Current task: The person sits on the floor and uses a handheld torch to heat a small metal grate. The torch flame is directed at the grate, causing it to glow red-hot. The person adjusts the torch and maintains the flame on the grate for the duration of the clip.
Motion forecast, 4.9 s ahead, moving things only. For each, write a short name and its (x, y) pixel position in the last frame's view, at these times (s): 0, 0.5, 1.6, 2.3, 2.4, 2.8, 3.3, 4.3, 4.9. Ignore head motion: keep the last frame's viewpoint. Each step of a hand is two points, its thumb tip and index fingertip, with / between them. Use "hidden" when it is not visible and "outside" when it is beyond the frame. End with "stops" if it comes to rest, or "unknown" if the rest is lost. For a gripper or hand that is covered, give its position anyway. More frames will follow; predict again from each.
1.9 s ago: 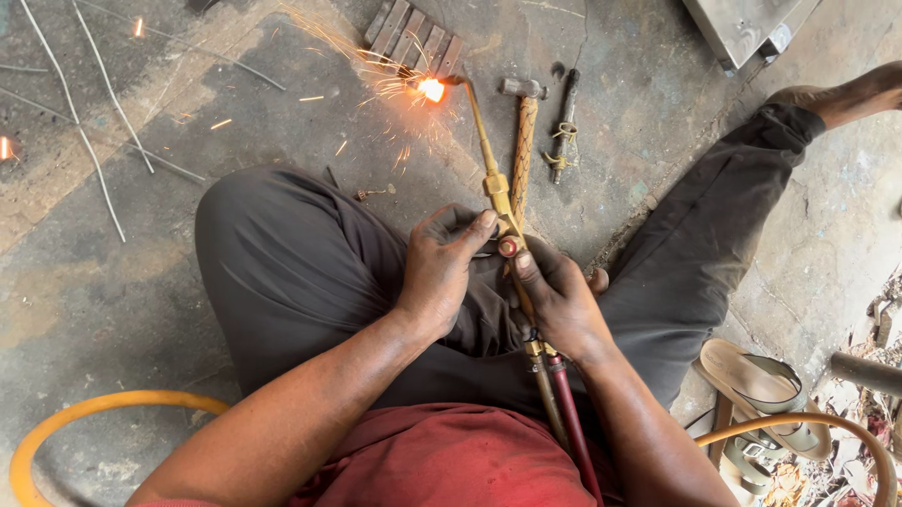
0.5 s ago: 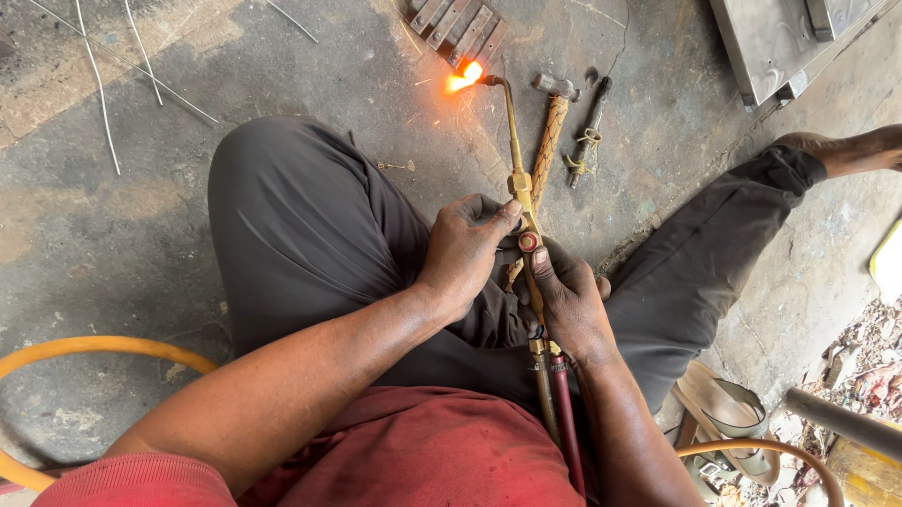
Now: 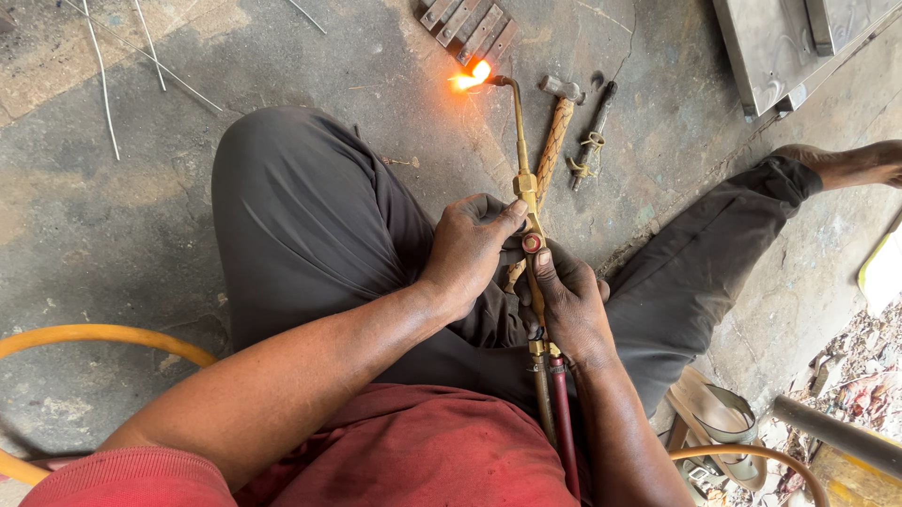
brass gas torch: (530, 211) (528, 213) (530, 217) (529, 214) (528, 212) (522, 202) (512, 204) (508, 217) (510, 216)
left hand: (520, 206)/(525, 226) (519, 204)/(522, 225) (522, 209)/(525, 229) (521, 207)/(522, 228) (520, 205)/(521, 225) (518, 207)/(520, 215) (508, 211)/(510, 216) (503, 221)/(503, 222) (504, 222)/(505, 224)
right hand: (540, 247)/(517, 251) (538, 247)/(513, 250) (542, 250)/(514, 262) (539, 249)/(513, 256) (537, 247)/(512, 254) (536, 237)/(508, 235) (525, 242)/(494, 250) (523, 250)/(483, 258) (520, 250)/(484, 262)

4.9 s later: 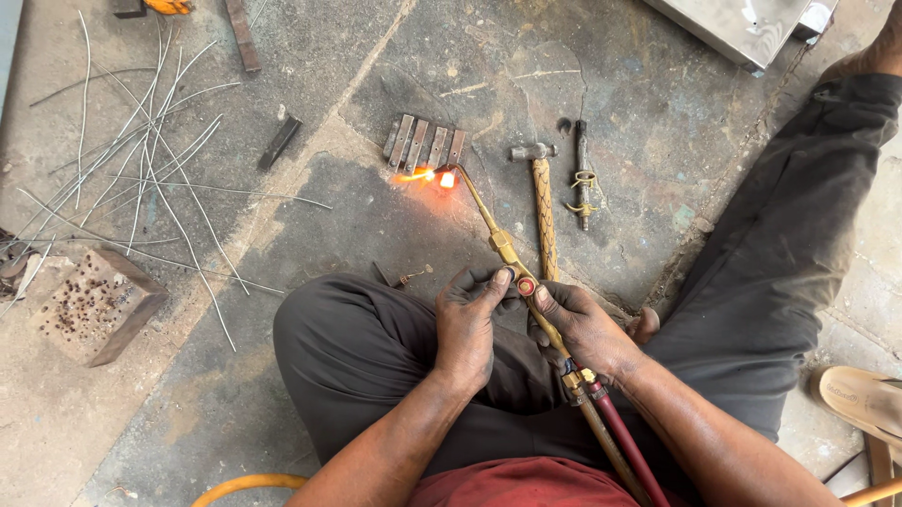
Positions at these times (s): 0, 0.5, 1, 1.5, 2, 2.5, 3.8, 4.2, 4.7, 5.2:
brass gas torch: (516, 263) (517, 261) (516, 260) (516, 256) (516, 245) (520, 243) (528, 240) stops
left hand: (505, 273)/(510, 274) (509, 273)/(512, 271) (508, 273)/(511, 270) (511, 265)/(514, 263) (509, 255)/(514, 253) (512, 254)/(515, 251) (519, 251)/(524, 252) stops
right hand: (537, 290)/(520, 309) (539, 288)/(525, 311) (539, 286)/(527, 312) (543, 281)/(529, 297) (540, 266)/(524, 281) (544, 265)/(531, 277) (560, 260)/(549, 277) stops

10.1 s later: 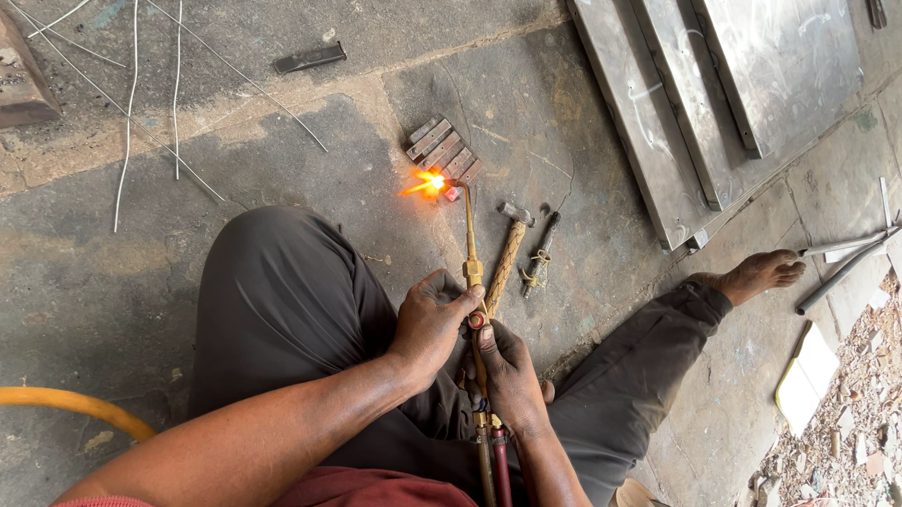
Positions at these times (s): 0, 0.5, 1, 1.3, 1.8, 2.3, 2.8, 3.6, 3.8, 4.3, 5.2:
brass gas torch: (475, 294) (475, 294) (474, 293) (482, 294) (484, 294) (485, 292) (485, 294) (484, 293) (485, 293) (491, 291) (491, 285)
left hand: (479, 291)/(471, 306) (478, 289)/(471, 305) (478, 289)/(469, 305) (483, 293)/(482, 302) (484, 295)/(483, 305) (486, 294)/(483, 306) (487, 297)/(483, 306) (488, 296)/(484, 305) (488, 295)/(483, 305) (488, 289)/(486, 288) (496, 291)/(506, 304)
right hand: (483, 325)/(462, 328) (480, 325)/(460, 333) (479, 326)/(461, 331) (491, 322)/(467, 326) (495, 324)/(469, 330) (495, 321)/(470, 330) (497, 323)/(472, 336) (498, 321)/(474, 336) (498, 319)/(473, 337) (499, 318)/(481, 328) (496, 309)/(489, 327)

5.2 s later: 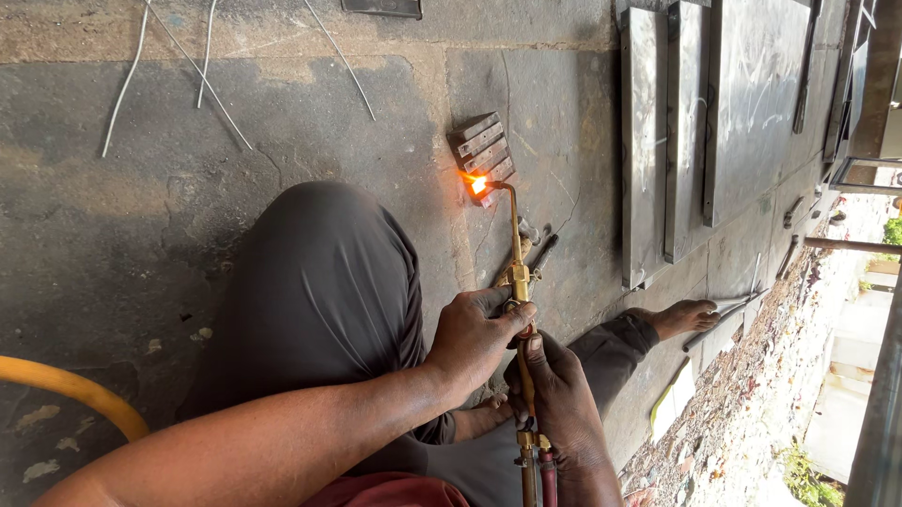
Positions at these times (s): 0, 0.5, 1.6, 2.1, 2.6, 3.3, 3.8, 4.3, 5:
brass gas torch: (521, 301) (521, 302) (518, 305) (509, 316) (508, 313) stops
left hand: (530, 311)/(531, 324) (530, 311)/(530, 323) (527, 307)/(526, 321) (520, 309)/(510, 333) stops
right hand: (531, 331)/(502, 340) (531, 333)/(502, 341) (528, 340)/(497, 343) (519, 350)/(485, 346) (516, 344)/(483, 347) stops

